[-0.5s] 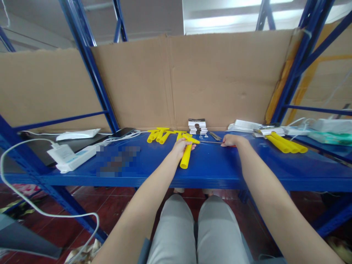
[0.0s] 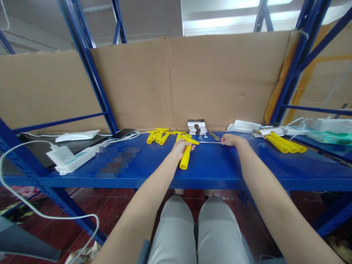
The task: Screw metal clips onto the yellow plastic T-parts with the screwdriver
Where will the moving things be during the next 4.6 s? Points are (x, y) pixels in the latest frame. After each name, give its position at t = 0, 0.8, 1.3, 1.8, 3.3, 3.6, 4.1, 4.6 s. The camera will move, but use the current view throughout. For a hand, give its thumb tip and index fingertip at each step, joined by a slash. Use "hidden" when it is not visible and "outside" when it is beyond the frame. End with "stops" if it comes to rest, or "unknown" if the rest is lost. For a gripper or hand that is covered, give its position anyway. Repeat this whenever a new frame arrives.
yellow plastic T-shaped handle: (186, 153) (186, 153) (186, 153) (186, 153) (172, 135) (173, 134) (173, 134) (176, 135)
red-handled screwdriver: (221, 143) (215, 135) (211, 138) (212, 138) (204, 136) stops
left hand: (191, 144)/(188, 137) (191, 144)/(188, 137) (190, 144)/(187, 138) (192, 143)/(187, 137) (176, 134)/(176, 125) (174, 135)/(177, 126) (174, 135)/(177, 127) (176, 136)/(181, 128)
right hand: (224, 144)/(221, 146) (212, 135)/(217, 141) (209, 137)/(216, 142) (209, 138)/(216, 142) (206, 141)/(206, 136) (204, 143)/(206, 139) (199, 140)/(206, 140) (201, 139)/(203, 142)

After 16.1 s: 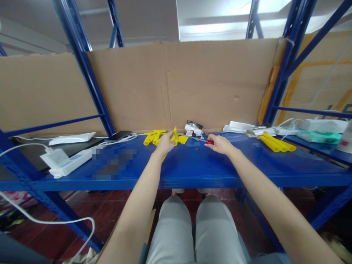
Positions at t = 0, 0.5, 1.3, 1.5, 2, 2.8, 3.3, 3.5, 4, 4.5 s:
yellow plastic T-shaped handle: (173, 139) (170, 152) (172, 152) (172, 152) (172, 151) (178, 150) (181, 153) (182, 152) (184, 151) (185, 151)
red-handled screwdriver: (204, 140) (205, 141) (205, 141) (206, 141) (207, 140) (219, 144) (220, 145) stops
left hand: (174, 141)/(176, 133) (176, 141)/(177, 132) (180, 143)/(181, 138) (180, 143)/(181, 138) (178, 142)/(174, 131) (182, 144)/(182, 132) (187, 148)/(187, 138) (188, 148)/(188, 139) (188, 146)/(187, 140) (175, 138)/(176, 137)
right hand: (206, 144)/(208, 142) (206, 145)/(207, 144) (207, 144)/(207, 143) (207, 144)/(207, 143) (209, 143)/(209, 143) (222, 145)/(220, 146) (222, 144)/(222, 143) (218, 144)/(218, 143) (217, 145)/(217, 144) (215, 143)/(214, 140)

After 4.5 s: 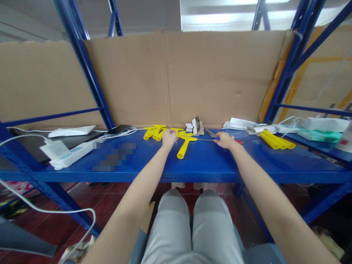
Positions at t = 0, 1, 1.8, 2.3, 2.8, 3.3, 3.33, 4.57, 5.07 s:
yellow plastic T-shaped handle: (184, 147) (188, 148) (189, 148) (190, 149) (189, 149) (189, 144) (189, 144) (174, 132) (182, 132)
black and white cardboard sleeve: (197, 125) (193, 123) (199, 112) (202, 117) (202, 118) (201, 114) (201, 114) (189, 126) (186, 127)
left hand: (175, 134)/(176, 132) (182, 141)/(186, 139) (181, 141)/(185, 139) (194, 144)/(188, 145) (193, 143)/(188, 148) (193, 138)/(188, 142) (192, 138)/(188, 142) (168, 128)/(167, 125) (177, 127)/(178, 125)
right hand: (215, 139)/(214, 137) (201, 138)/(196, 133) (206, 118)/(206, 113) (210, 121)/(212, 113) (208, 122)/(211, 113) (208, 120)/(211, 110) (207, 120)/(211, 110) (198, 126)/(196, 118) (195, 129)/(193, 121)

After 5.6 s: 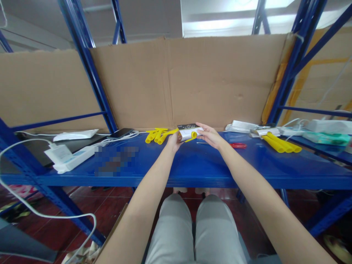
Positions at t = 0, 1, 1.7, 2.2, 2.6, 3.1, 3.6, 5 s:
yellow plastic T-shaped handle: (188, 137) (196, 138) (197, 139) (197, 141) (199, 144) (199, 143) (200, 144) (200, 147)
black and white cardboard sleeve: (188, 131) (189, 132) (189, 131) (188, 131) (190, 131) (191, 130) (192, 130) (198, 128)
right hand: (196, 131)/(194, 123) (195, 132)/(194, 123) (192, 131)/(194, 123) (191, 131)/(193, 123) (193, 130)/(195, 122) (195, 130)/(197, 121) (196, 129)/(199, 121) (202, 127)/(206, 120)

